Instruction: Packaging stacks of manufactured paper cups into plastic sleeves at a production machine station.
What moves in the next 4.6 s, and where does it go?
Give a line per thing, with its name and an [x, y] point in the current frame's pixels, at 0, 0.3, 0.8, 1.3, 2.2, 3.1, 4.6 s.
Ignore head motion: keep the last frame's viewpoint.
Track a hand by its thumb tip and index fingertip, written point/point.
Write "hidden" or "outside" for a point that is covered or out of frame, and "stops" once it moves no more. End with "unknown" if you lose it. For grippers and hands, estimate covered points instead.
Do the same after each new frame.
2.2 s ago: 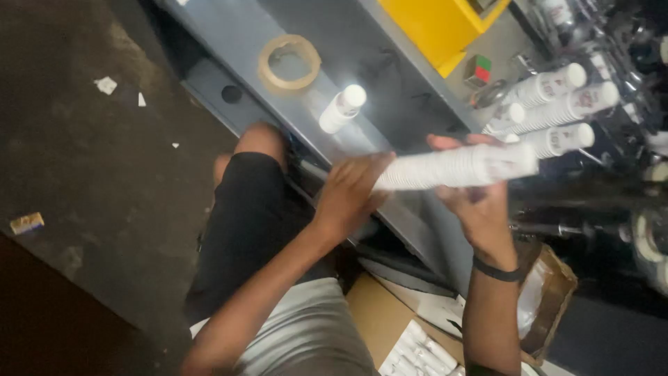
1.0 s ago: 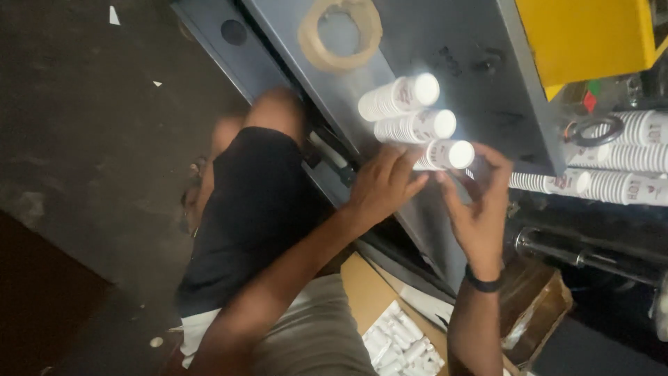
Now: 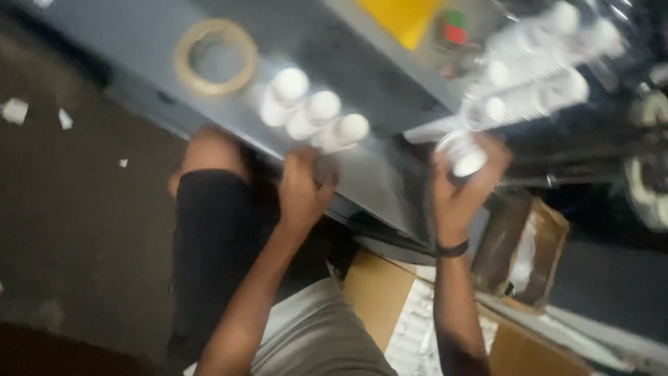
short stack of white paper cups: hidden hidden [398, 173] [373, 156] [366, 143] stops
short stack of white paper cups: hidden hidden hidden hidden [408, 201] [386, 165] [386, 165]
short stack of white paper cups: hidden hidden hidden hidden hidden [409, 207] [402, 182]
tall stack of white paper cups: [532, 99] [532, 99] [532, 99] [532, 99] [518, 178] [492, 199] [509, 169]
left hand: [336, 170]/[321, 154] [386, 198]/[383, 186] [394, 192]/[376, 163] [376, 180]/[353, 154] [395, 216]/[380, 185] [411, 224]/[390, 196] [416, 233]/[404, 213]
right hand: [439, 150]/[472, 139] [479, 133]/[508, 124] [410, 184]/[434, 151] [413, 176]/[458, 141] [548, 174]/[561, 161] [441, 216]/[471, 183] [501, 191]/[517, 174]

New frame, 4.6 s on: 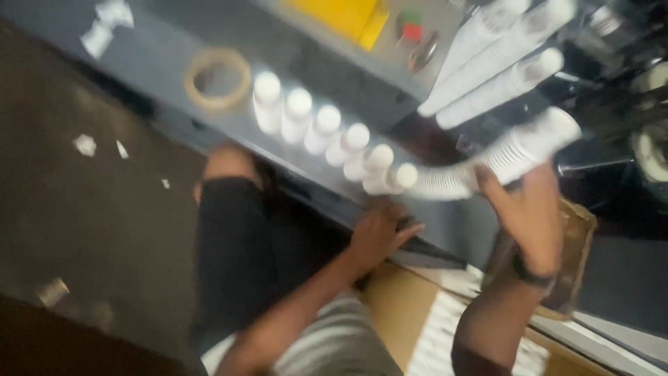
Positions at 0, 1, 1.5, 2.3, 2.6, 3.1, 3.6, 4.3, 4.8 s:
short stack of white paper cups: [438, 183] [416, 200] stops
small stack of white paper cups: hidden [468, 222] [480, 196] [463, 183] stops
clear plastic sleeve: hidden hidden hidden [610, 291] [511, 287] [359, 264] [308, 278] [313, 291] [262, 255]
left hand: [417, 229]/[401, 210] [426, 243]/[411, 217] [426, 247]/[415, 226] [473, 277]/[463, 264] [499, 276]/[494, 283] [353, 273]/[354, 273] [296, 276]/[290, 278] [306, 280]/[291, 282] [177, 243]/[190, 268]
right hand: [478, 173]/[494, 156] [432, 239]/[462, 206] [460, 203]/[485, 193] [622, 287]/[628, 283] [538, 308]/[538, 293] [359, 285]/[373, 257] [317, 288]/[313, 261] [302, 325]/[311, 266] [357, 254]/[355, 246]

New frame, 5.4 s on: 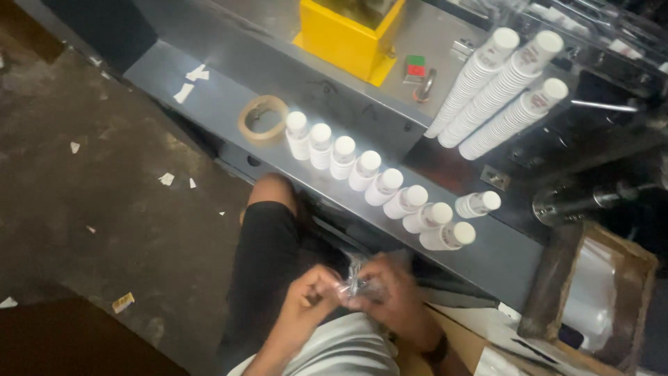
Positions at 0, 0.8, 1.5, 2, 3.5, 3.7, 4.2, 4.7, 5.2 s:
short stack of white paper cups: [447, 236] [447, 236] [447, 236] [465, 246] hidden hidden hidden hidden hidden
clear plastic sleeve: [355, 277] [357, 246] [383, 278] [480, 264] hidden hidden hidden hidden hidden
clear plastic sleeve: hidden hidden hidden hidden [381, 310] [366, 303] [344, 286] [363, 267] [419, 242]
left hand: [342, 295]/[336, 295] [339, 263]/[331, 267] [370, 295]/[379, 302] [445, 274]/[459, 263] [364, 307]/[371, 302] [352, 291]/[344, 303] [349, 292]/[331, 295] [345, 279]/[343, 270] [407, 265]/[414, 252]
right hand: [350, 298]/[362, 284] [364, 292]/[368, 290] [384, 306]/[374, 298] [486, 258]/[488, 239] [369, 326]/[374, 282] [383, 302]/[382, 299] [354, 302]/[367, 289] [364, 304]/[361, 308] [441, 239]/[447, 230]

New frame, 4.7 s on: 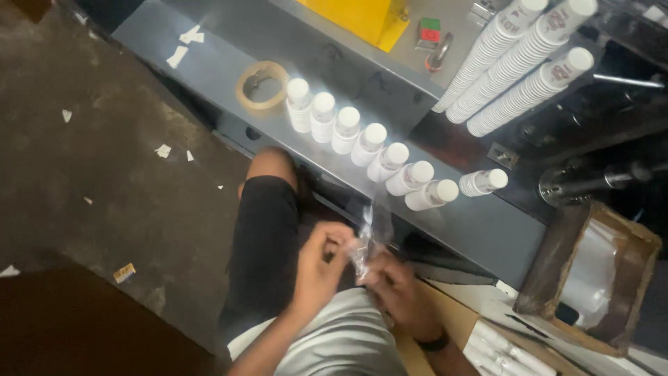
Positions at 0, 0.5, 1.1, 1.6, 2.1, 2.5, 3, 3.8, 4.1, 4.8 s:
short stack of white paper cups: [431, 195] [431, 195] [429, 285] [365, 295] hidden hidden hidden hidden hidden hidden
clear plastic sleeve: [367, 238] [427, 212] [429, 285] [367, 295] hidden hidden hidden hidden hidden hidden
clear plastic sleeve: hidden hidden hidden hidden [622, 273] [475, 297] [362, 258] [297, 291] [290, 281] [250, 240]
left hand: [349, 249]/[347, 240] [414, 236]/[422, 223] [385, 269]/[380, 253] [351, 255]/[359, 251] [449, 329]/[463, 309] [481, 284]/[495, 279] [339, 270]/[348, 266] [291, 295]/[278, 304] [274, 303]/[269, 307] [237, 272]/[176, 240]
right hand: [368, 275]/[365, 278] [450, 210]/[456, 201] [351, 297]/[358, 290] [476, 265]/[471, 260] [639, 276]/[646, 268] [496, 312]/[488, 296] [412, 257]/[420, 239] [320, 263]/[306, 255] [322, 265]/[300, 248] [291, 261]/[291, 249]

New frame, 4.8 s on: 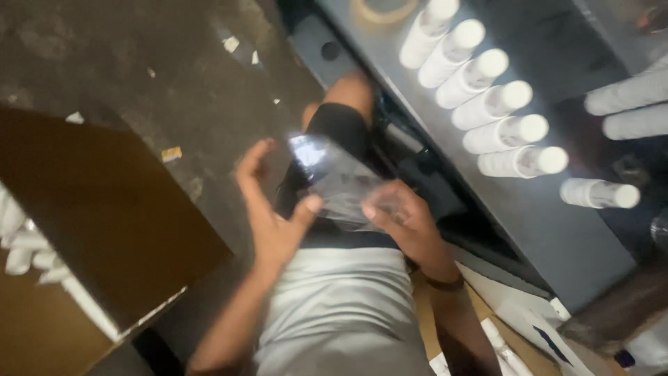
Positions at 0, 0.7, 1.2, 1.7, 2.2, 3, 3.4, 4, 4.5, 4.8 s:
short stack of white paper cups: [522, 162] [522, 162] [522, 162] [522, 162] [522, 162] [493, 185] [506, 175] [485, 184] [427, 229] [412, 247]
clear plastic sleeve: [334, 178] [424, 239] [391, 212] [384, 144] [419, 202] [517, 191] [531, 187] [489, 185] [436, 225] [416, 247]
clear plastic sleeve: hidden hidden hidden hidden hidden hidden hidden hidden [487, 244] [502, 256]
left hand: [334, 204]/[282, 150] [411, 225]/[419, 220] [370, 215]/[370, 218] [348, 166]/[346, 177] [422, 222]/[426, 215] [482, 202]/[482, 180] [509, 197]/[508, 181] [445, 206]/[459, 191] [444, 224]/[454, 218] [409, 219]/[418, 207]
right hand: [370, 214]/[372, 202] [469, 232]/[516, 219] [395, 223]/[426, 186] [452, 215]/[446, 220] [428, 243]/[424, 233] [534, 214]/[539, 204] [561, 202]/[556, 194] [482, 225]/[479, 210] [431, 234]/[439, 224] [483, 251]/[509, 220]

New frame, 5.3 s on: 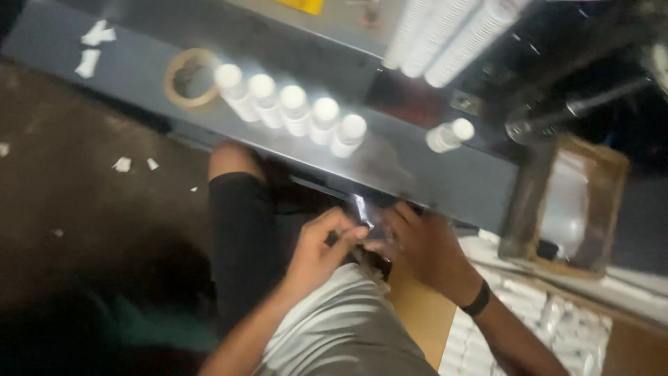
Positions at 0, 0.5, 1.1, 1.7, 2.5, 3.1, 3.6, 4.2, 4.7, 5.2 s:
short stack of white paper cups: [324, 120] [324, 120] [324, 120] [324, 120] [324, 120] [324, 120] [324, 120] [357, 186] [342, 252] hidden
short stack of white paper cups: [348, 136] [348, 136] [359, 141] [401, 234] hidden hidden hidden hidden hidden hidden
clear plastic sleeve: [367, 219] [345, 233] [371, 149] [408, 232] hidden hidden hidden hidden hidden hidden
clear plastic sleeve: hidden hidden hidden hidden [396, 249] [353, 207] [335, 216] [359, 184] [344, 251] hidden
left hand: [361, 233]/[356, 229] [356, 254]/[349, 247] [364, 180]/[365, 169] [348, 224]/[344, 211] [380, 235]/[398, 229] [359, 239]/[346, 242] [348, 217]/[345, 223] [330, 200]/[328, 188] [346, 224]/[350, 211] [397, 263]/[409, 248]
right hand: [378, 247]/[377, 228] [360, 264]/[371, 248] [384, 174]/[372, 160] [316, 263]/[326, 255] [384, 257]/[382, 200] [369, 236]/[375, 223] [353, 232]/[345, 228] [336, 224]/[346, 218] [351, 243]/[352, 219] outside

